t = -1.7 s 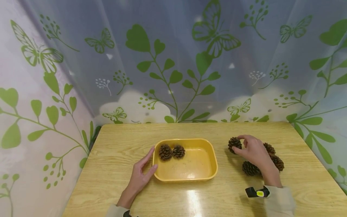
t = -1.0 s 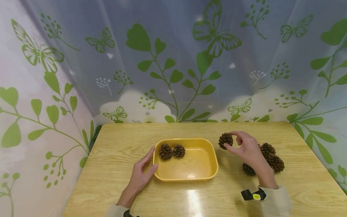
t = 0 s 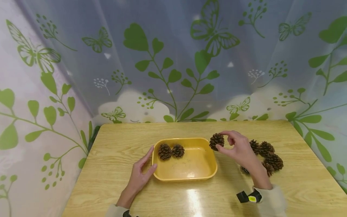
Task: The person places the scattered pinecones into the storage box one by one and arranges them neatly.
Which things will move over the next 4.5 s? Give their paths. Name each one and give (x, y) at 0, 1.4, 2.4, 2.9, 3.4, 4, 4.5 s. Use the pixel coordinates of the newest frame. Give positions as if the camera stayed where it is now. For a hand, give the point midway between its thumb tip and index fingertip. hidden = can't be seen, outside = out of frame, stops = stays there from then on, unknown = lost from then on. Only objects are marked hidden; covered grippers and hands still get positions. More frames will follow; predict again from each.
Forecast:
round brown pinecone: (217, 142) (196, 149) (192, 148) stops
right hand: (216, 139) (195, 145) (191, 144) (190, 144) (191, 144) (197, 144) (203, 145)

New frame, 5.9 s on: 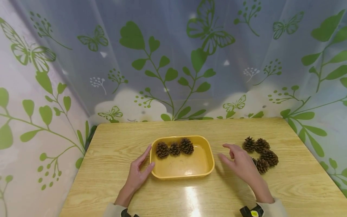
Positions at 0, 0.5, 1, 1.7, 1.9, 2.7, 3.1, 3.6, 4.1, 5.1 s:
long dark pinecone: (246, 163) (246, 163) (246, 163) (248, 163) (248, 163) (246, 163) (244, 163) (240, 160) (236, 155) (223, 146)
right hand: (218, 148) (228, 150) (239, 153) (244, 157) (243, 159) (241, 160) (239, 159) (236, 156) (232, 151) (221, 144)

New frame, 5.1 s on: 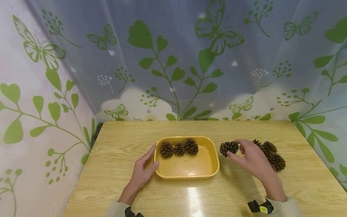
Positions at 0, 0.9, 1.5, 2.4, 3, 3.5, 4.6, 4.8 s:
long dark pinecone: (229, 148) (217, 147) (207, 149) (204, 148) stops
right hand: (227, 145) (215, 144) (205, 146) (203, 143) (205, 141) (209, 145) (216, 147) (223, 149)

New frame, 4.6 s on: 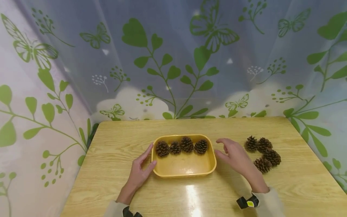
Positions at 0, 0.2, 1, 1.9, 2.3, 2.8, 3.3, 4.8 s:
reddish-brown pinecone: (262, 165) (262, 165) (262, 165) (262, 165) (262, 165) (262, 165) (260, 164) (240, 163)
right hand: (213, 144) (220, 147) (236, 153) (258, 161) (260, 162) (262, 161) (260, 160) (239, 160)

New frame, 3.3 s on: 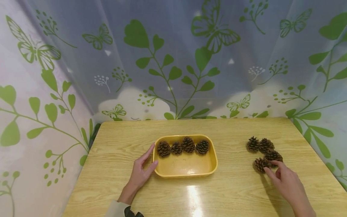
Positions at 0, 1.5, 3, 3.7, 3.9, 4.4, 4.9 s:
reddish-brown pinecone: (261, 165) (242, 163) (228, 149) (210, 151) (203, 154) (188, 157) (179, 161)
right hand: (262, 161) (240, 160) (228, 148) (210, 149) (204, 151) (189, 154) (179, 157)

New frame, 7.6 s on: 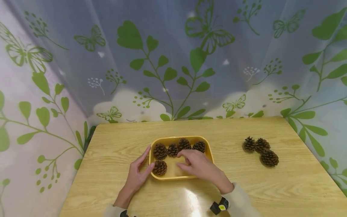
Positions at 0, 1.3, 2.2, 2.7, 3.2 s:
right hand: (176, 158) (203, 142) (222, 135) (237, 132) (243, 136)

